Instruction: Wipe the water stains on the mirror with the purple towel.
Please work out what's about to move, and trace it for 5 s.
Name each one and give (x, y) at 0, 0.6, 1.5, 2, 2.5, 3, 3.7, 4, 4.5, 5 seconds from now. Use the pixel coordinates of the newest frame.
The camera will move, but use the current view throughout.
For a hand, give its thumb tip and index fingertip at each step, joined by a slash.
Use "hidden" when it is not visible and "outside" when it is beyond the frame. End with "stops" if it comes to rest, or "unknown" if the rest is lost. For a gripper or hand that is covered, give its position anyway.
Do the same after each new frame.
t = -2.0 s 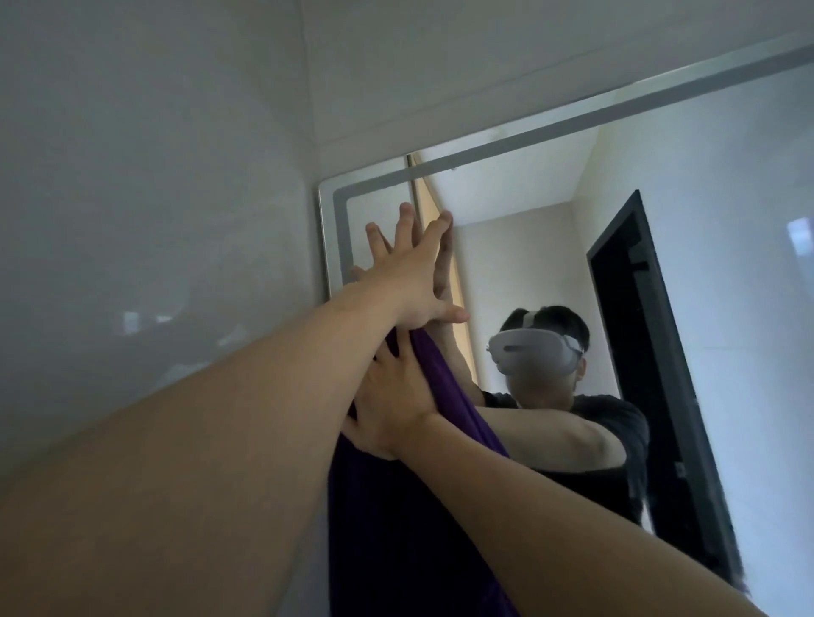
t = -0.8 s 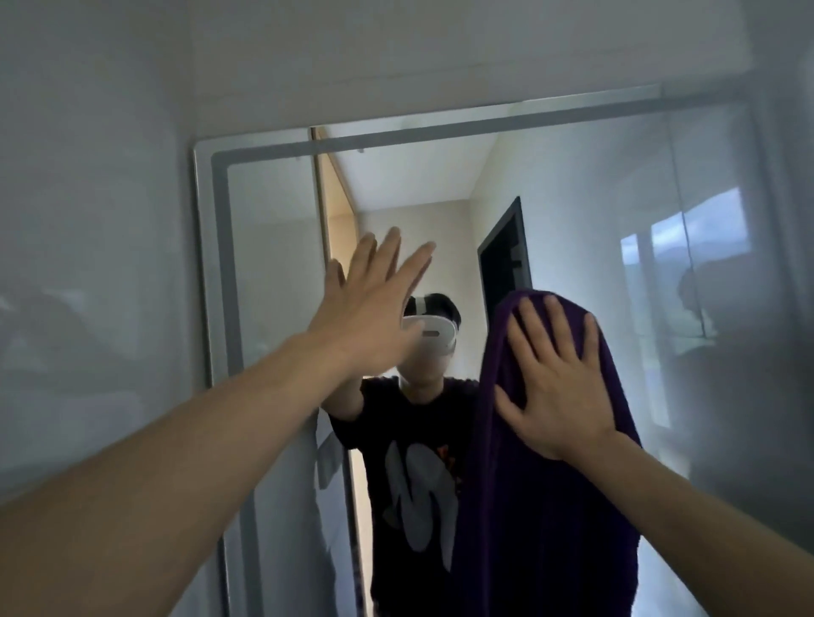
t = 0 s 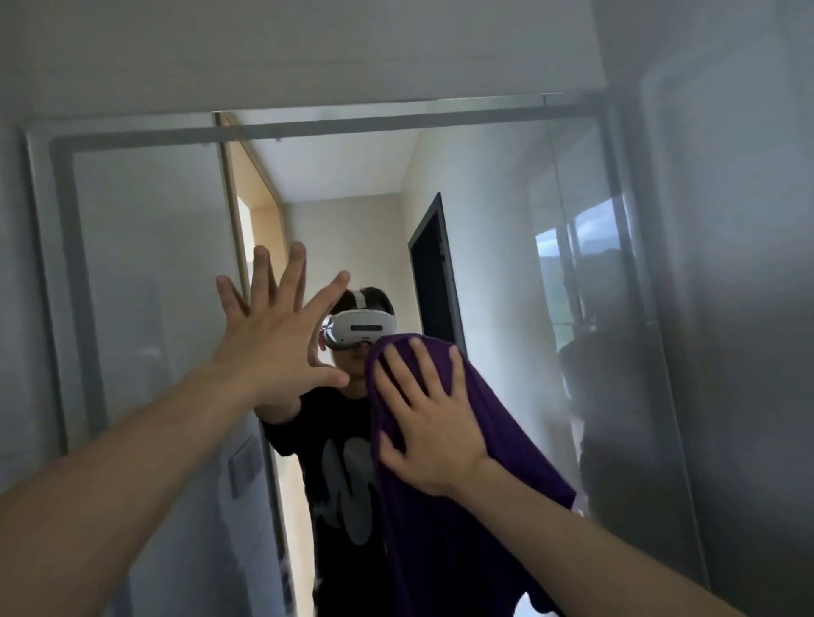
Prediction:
purple towel: (458, 490) (574, 426) (571, 494) (577, 598) outside outside outside outside outside outside
left hand: (360, 375)/(338, 270) (433, 389)/(418, 278) (433, 391)/(420, 278) (481, 409)/(489, 334) (491, 409)/(488, 335) (491, 401)/(486, 334) (488, 395)/(488, 333) (488, 392)/(487, 334) (486, 393)/(488, 336) (482, 388)/(483, 336)
right hand: (380, 431)/(377, 362) (518, 330)/(525, 272) (501, 425)/(528, 368) (524, 529)/(514, 459) (638, 548)/(662, 488) (513, 563)/(554, 513) (601, 584)/(620, 522) (615, 593)/(668, 587) outside/(343, 552) outside/(436, 589)

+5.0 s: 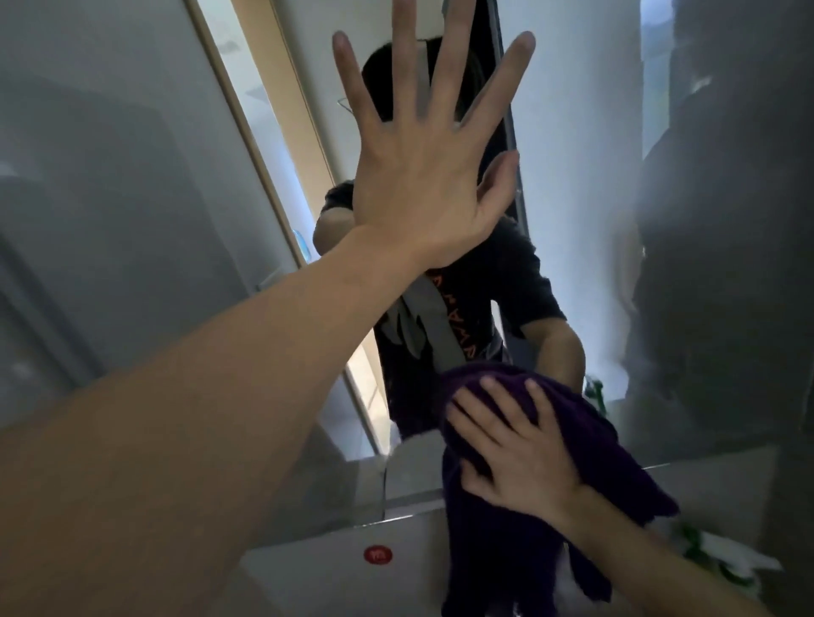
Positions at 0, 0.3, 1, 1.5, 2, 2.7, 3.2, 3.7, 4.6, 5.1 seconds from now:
purple towel: (534, 483) (561, 489) (541, 513) (307, 505) (493, 489) (287, 463) (313, 529) (498, 441) (526, 247) (367, 241)
left hand: (504, 136)/(510, 33) (501, 140)/(510, 31) (387, 287)/(424, 215) (388, 292)/(423, 217) (383, 295)/(422, 220) (238, 226)/(245, 128) (242, 227)/(244, 131) (240, 226)/(249, 127) (253, 218)/(247, 130) (245, 221)/(223, 121)
right hand: (466, 449)/(451, 392) (490, 436)/(510, 377) (479, 453)/(500, 395) (267, 468)/(230, 428) (411, 447)/(376, 389) (181, 437)/(148, 372) (271, 549)/(228, 507) (428, 380)/(431, 310) (451, 80)/outside (257, 203)/(191, 96)

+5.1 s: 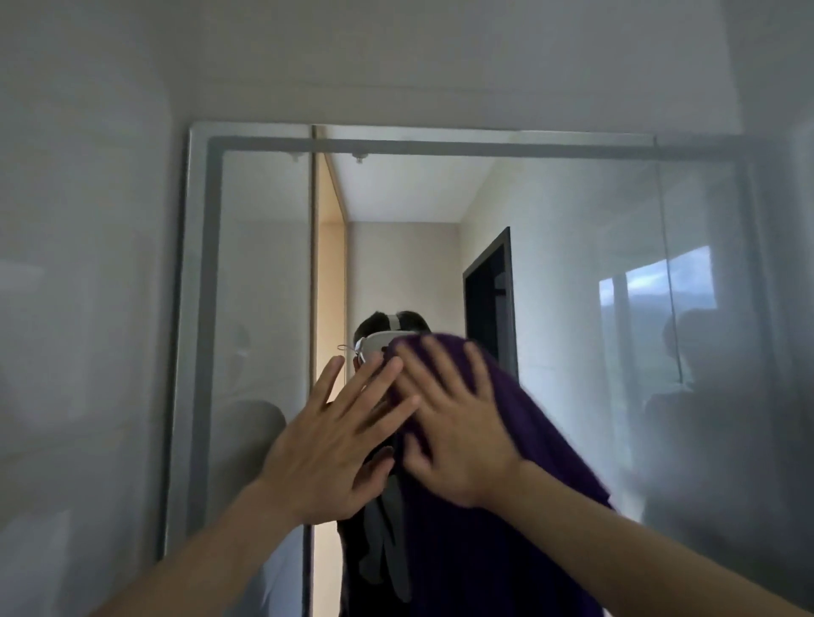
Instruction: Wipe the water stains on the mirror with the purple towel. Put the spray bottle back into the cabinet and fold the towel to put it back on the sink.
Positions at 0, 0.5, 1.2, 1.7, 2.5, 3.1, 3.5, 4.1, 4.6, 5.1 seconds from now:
purple towel: (490, 490) (494, 456) (544, 444) outside outside hidden outside outside hidden hidden
left hand: (395, 446)/(414, 384) (391, 443)/(407, 382) (381, 445)/(399, 386) (399, 462)/(409, 388) outside outside outside outside outside unknown
right hand: (404, 434)/(391, 359) (413, 379)/(397, 307) (499, 328)/(527, 271) (616, 474)/(600, 423) outside unknown

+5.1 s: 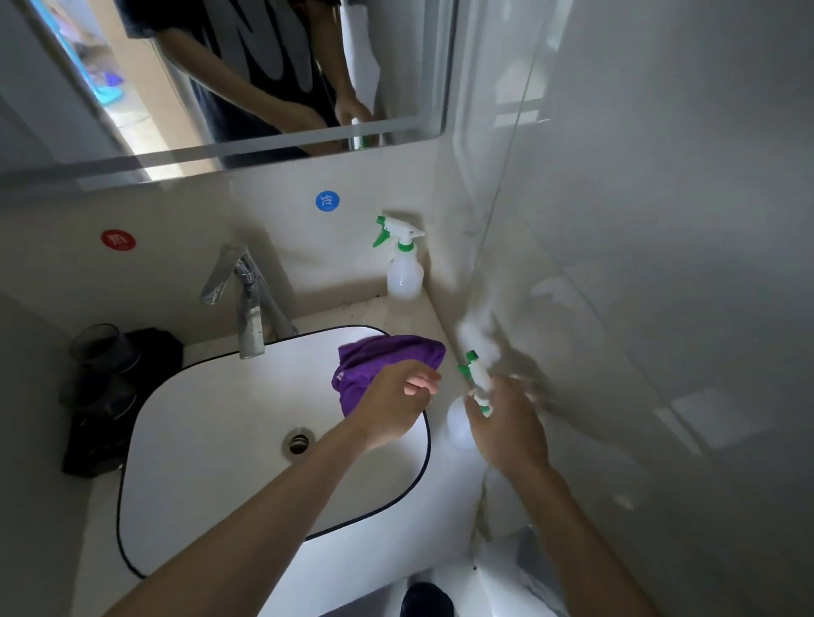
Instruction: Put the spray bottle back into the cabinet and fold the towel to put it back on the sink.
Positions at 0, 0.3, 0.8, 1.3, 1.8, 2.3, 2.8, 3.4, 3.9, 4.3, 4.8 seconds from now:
white spray bottle with green trigger: (468, 410) (468, 410) (391, 457) (226, 528) (229, 509) (296, 479) (327, 476) (330, 475) (319, 483) (325, 474) (321, 480)
left hand: (413, 392)/(438, 384) (411, 416)/(433, 408) (301, 390)/(323, 356) (162, 407)/(174, 445) (151, 405)/(156, 427) (223, 411)/(235, 414) (239, 355)/(244, 412) (247, 372)/(251, 417) (231, 393)/(240, 400) (248, 381)/(259, 383) (249, 383)/(236, 408)
right hand: (470, 397)/(480, 395) (481, 397)/(482, 397) (377, 375)/(380, 396) (180, 441)/(201, 461) (184, 407)/(183, 437) (254, 384)/(252, 419) (293, 379)/(291, 415) (289, 377)/(290, 413) (264, 387)/(265, 422) (281, 367)/(286, 412) (277, 375)/(296, 420)

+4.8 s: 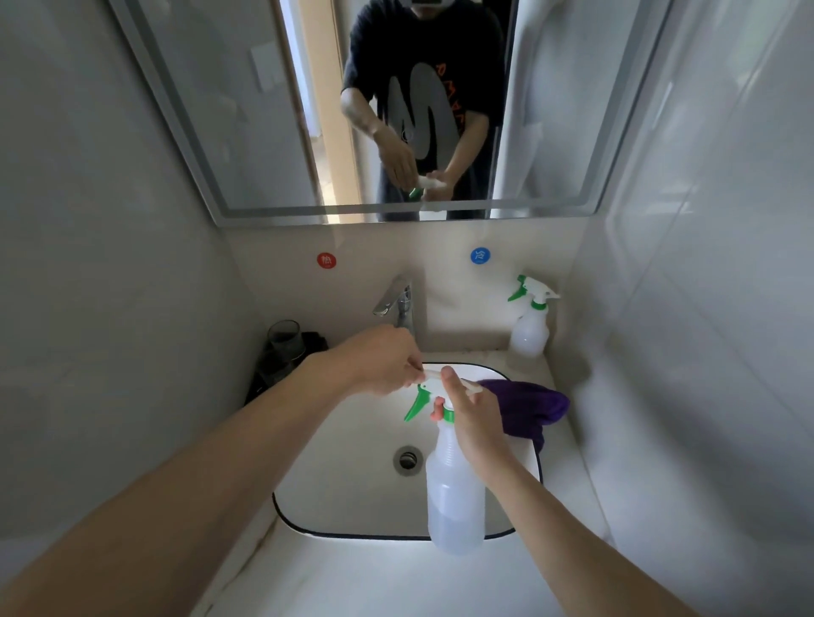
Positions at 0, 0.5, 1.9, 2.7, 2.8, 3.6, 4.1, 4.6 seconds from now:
white spray bottle with green trigger: (454, 473) (454, 473) outside outside outside outside (505, 603) (491, 589)
left hand: (420, 371)/(410, 385) (420, 379)/(418, 376) outside outside outside outside outside/(491, 582) outside/(473, 584)
right hand: (445, 368)/(444, 414) (446, 367)/(447, 413) outside outside outside outside (496, 595)/(526, 579) (482, 594)/(518, 583)

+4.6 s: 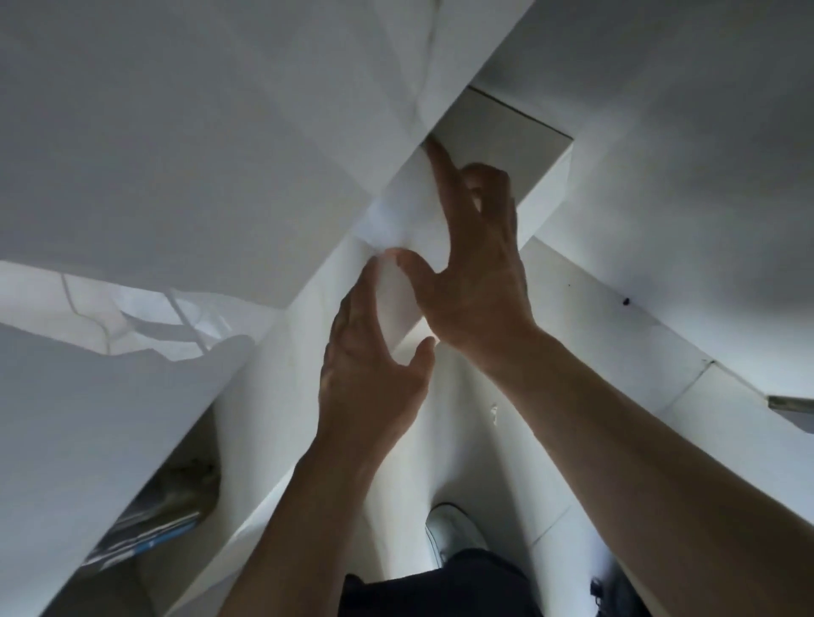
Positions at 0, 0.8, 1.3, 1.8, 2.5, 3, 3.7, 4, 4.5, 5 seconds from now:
left hand: (439, 332)/(374, 256) outside/(440, 527) unknown
right hand: (392, 247)/(440, 146) outside/(610, 511) unknown

